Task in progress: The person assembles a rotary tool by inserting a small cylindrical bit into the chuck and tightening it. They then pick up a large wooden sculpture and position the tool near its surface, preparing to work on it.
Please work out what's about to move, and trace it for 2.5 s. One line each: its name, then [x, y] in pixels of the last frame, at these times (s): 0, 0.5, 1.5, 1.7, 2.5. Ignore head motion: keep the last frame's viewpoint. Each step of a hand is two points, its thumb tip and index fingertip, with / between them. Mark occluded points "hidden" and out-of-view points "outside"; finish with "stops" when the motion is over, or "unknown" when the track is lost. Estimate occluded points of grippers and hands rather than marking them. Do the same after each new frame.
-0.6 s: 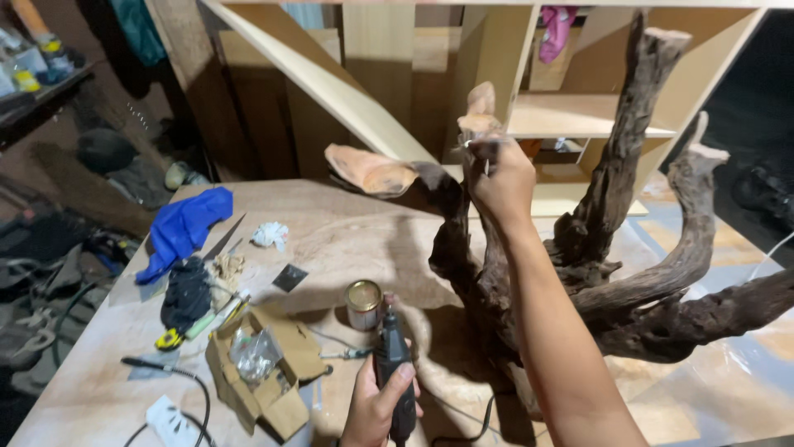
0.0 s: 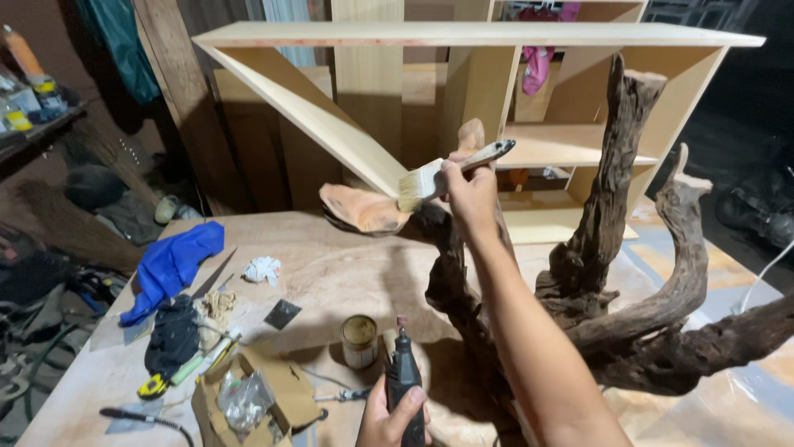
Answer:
black rotary tool: [404, 387] [393, 374] [428, 421] [460, 433] [449, 433]
flat paintbrush with pale bristles: [447, 173] [499, 119] [542, 364] [603, 392] [610, 336]
left hand: [420, 387]/[421, 384] [405, 379]/[408, 363] [442, 413]/[442, 408] [477, 433]/[475, 428] [464, 431]/[461, 431]
right hand: [446, 163]/[442, 161] [491, 128]/[492, 115] [544, 364]/[541, 355] [609, 393]/[608, 382] [601, 341]/[599, 330]

